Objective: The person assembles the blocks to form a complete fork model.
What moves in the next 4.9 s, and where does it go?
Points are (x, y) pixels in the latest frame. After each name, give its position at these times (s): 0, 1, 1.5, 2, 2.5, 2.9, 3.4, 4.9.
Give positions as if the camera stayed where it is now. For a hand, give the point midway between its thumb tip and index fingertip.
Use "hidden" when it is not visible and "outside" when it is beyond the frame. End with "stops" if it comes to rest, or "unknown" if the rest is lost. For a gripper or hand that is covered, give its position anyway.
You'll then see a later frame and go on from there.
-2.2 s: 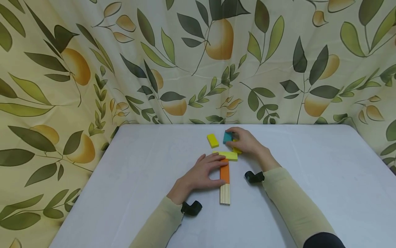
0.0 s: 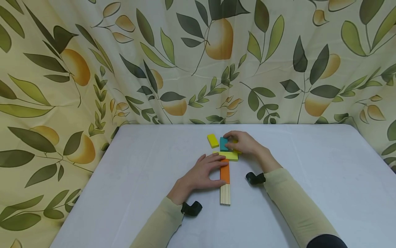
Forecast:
right hand: (231, 141) (231, 142) (231, 142) (231, 142) (231, 142) (234, 140) (233, 141) (232, 156)

